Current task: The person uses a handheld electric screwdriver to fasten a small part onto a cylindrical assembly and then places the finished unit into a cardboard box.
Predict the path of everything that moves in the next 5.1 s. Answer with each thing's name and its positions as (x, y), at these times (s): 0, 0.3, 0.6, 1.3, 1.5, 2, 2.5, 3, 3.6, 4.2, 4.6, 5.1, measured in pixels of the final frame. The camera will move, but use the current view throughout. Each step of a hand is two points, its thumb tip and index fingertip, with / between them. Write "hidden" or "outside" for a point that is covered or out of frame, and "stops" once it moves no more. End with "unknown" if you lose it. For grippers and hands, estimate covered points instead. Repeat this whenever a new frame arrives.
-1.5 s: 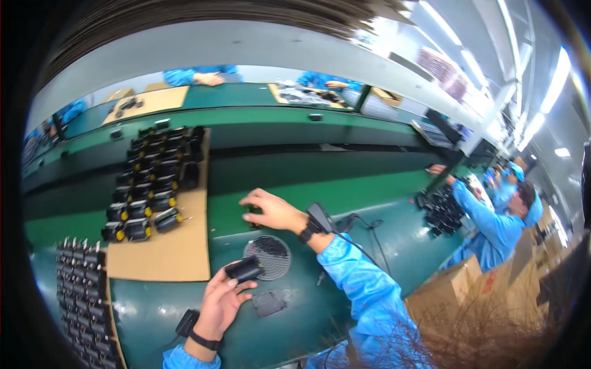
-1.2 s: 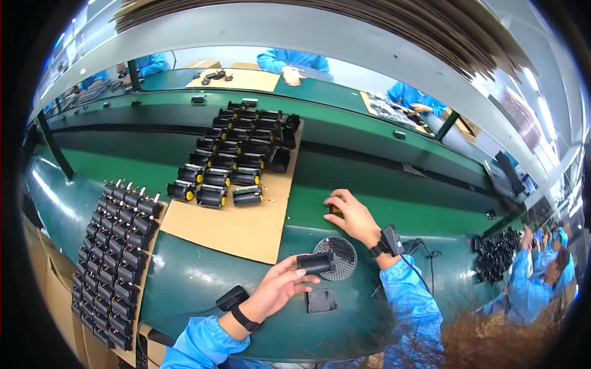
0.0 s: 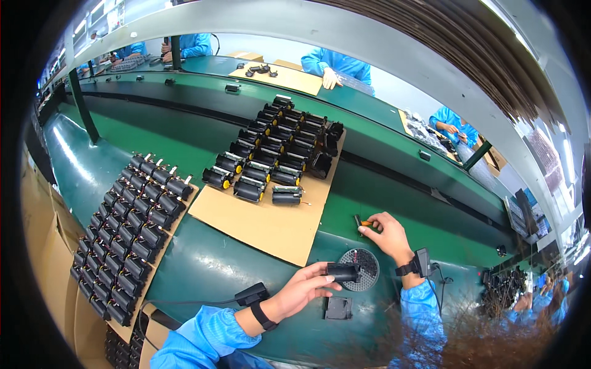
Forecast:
black cylindrical plastic housing with yellow gear: (343, 272) (348, 272) hidden hidden hidden (334, 286) (341, 288) (342, 286) (342, 284) (346, 287) (344, 291) (348, 301)
small black part with orange ribbon cable: (361, 223) (364, 224) hidden hidden hidden (355, 295) (371, 293) (349, 295) (354, 290) (350, 290) (348, 285) (348, 293)
left hand: (330, 277)/(338, 265) (332, 276)/(339, 265) (331, 279)/(340, 256) (327, 275)/(338, 270) (336, 288)/(345, 281) (317, 266)/(335, 275) (326, 279)/(341, 277) (330, 287)/(340, 277) (336, 300)/(337, 265) (340, 305)/(342, 269) (341, 306)/(344, 274) (331, 289)/(340, 289)
right hand: (364, 226)/(370, 222) (368, 225)/(365, 220) (374, 222)/(373, 216) (357, 299)/(359, 280) (358, 296)/(360, 279) (358, 295)/(363, 274) (374, 294)/(384, 273) (351, 299)/(356, 280) (355, 294)/(368, 276) (353, 296)/(367, 282) (351, 299)/(365, 280) (343, 297)/(352, 281)

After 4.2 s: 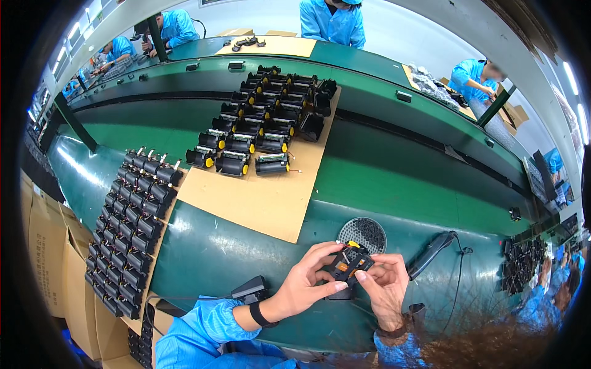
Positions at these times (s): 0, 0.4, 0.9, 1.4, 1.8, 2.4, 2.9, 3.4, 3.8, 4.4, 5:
black cylindrical plastic housing with yellow gear: (347, 263) (346, 267) (352, 278) (352, 276) (361, 278) (328, 284) (346, 287) stops
small black part with orange ribbon cable: (356, 264) (353, 259) (354, 268) (360, 266) (362, 264) (328, 269) (350, 274) stops
black corded electric screwdriver: (429, 254) (429, 254) (429, 254) (429, 254) (428, 255) (426, 257) (427, 255) (458, 268) (447, 250) (421, 225) (411, 223)
left hand: (342, 283)/(343, 242) (343, 285)/(344, 248) (331, 266)/(344, 264) (339, 277)/(347, 258) (348, 298)/(363, 269) (319, 299)/(324, 263) (335, 298)/(347, 271) stops
right hand: (357, 273)/(372, 256) (354, 276)/(371, 254) (345, 273)/(355, 255) (363, 270)/(373, 236) (377, 263)/(370, 239) (426, 249)/(430, 262) (421, 252)/(426, 272) (460, 263)/(464, 238) (455, 260)/(449, 213) (456, 241)/(408, 212) (441, 237)/(396, 211)

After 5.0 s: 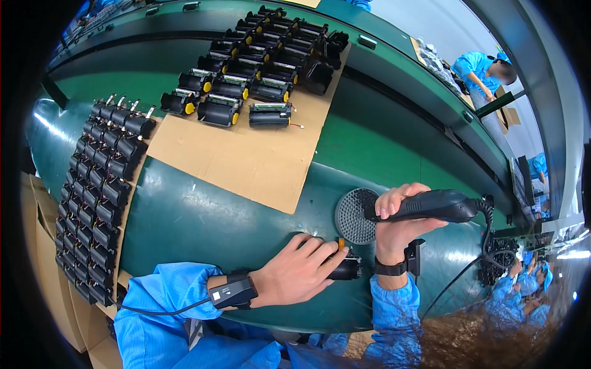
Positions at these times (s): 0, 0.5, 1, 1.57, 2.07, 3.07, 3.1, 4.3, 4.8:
black corded electric screwdriver: (427, 207) (451, 244) (421, 275) (419, 274) (415, 275) (426, 203) (425, 202) (409, 279) (403, 277)
right hand: (452, 226)/(405, 188) (480, 267)/(448, 224) (448, 300)/(413, 259) (444, 301)/(408, 258) (434, 302)/(397, 260) (457, 222)/(413, 182) (457, 221)/(413, 181) (438, 307)/(398, 263) (422, 307)/(384, 262)

